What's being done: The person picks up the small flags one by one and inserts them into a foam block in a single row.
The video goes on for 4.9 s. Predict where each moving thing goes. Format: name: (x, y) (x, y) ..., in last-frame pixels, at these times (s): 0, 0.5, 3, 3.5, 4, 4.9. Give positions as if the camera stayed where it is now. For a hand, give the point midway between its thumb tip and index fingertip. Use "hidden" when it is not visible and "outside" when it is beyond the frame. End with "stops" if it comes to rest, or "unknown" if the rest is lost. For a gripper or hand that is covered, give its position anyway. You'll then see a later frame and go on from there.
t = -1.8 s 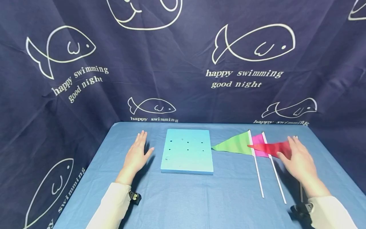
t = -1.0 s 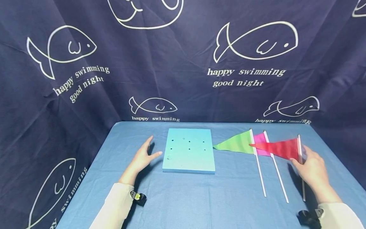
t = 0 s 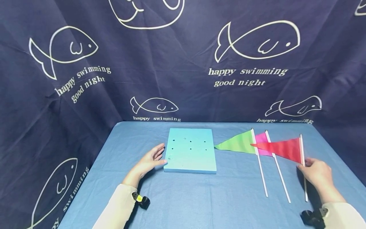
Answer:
red triangular flag: (292, 150) (292, 151) hidden (282, 136) (278, 131) (269, 121)

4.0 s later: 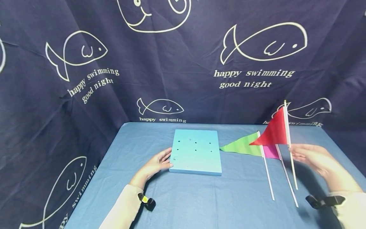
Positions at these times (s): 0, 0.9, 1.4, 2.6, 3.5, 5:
red triangular flag: (283, 133) (273, 122) (263, 117) (235, 108) (214, 108) (181, 103)

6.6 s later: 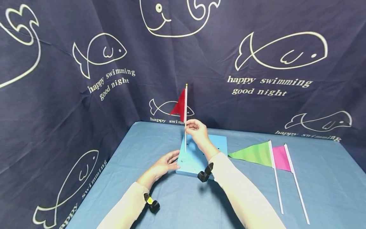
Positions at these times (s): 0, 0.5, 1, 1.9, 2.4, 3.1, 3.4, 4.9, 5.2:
right hand: (189, 126) (189, 126) (191, 125) (212, 124) (227, 126) (243, 131) (249, 136) (274, 161) (279, 164)

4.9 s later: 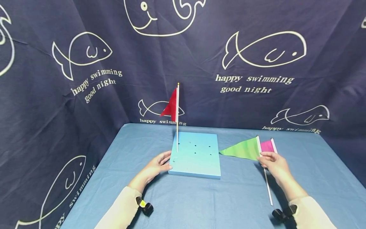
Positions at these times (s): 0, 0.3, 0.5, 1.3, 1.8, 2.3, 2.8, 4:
right hand: (262, 156) (267, 159) (270, 160) (282, 166) (291, 170) (289, 173) (289, 174) unknown

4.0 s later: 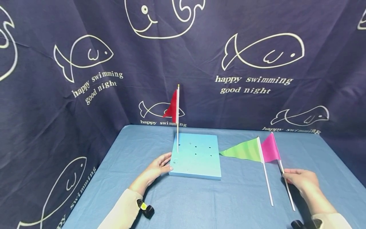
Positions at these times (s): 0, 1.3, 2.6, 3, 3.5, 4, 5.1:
pink triangular flag: hidden (275, 129) (247, 109) (239, 106) (232, 104) (226, 102) (208, 102)

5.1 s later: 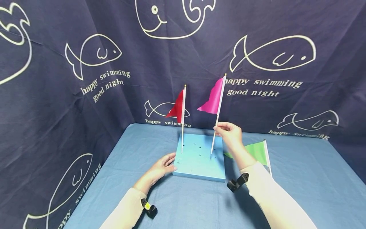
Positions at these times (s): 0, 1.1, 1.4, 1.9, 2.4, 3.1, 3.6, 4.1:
pink triangular flag: (215, 104) (204, 109) (202, 110) (200, 111) stops
right hand: (219, 127) (206, 130) (205, 132) (204, 133) (203, 133) (207, 131) (219, 133) (237, 139)

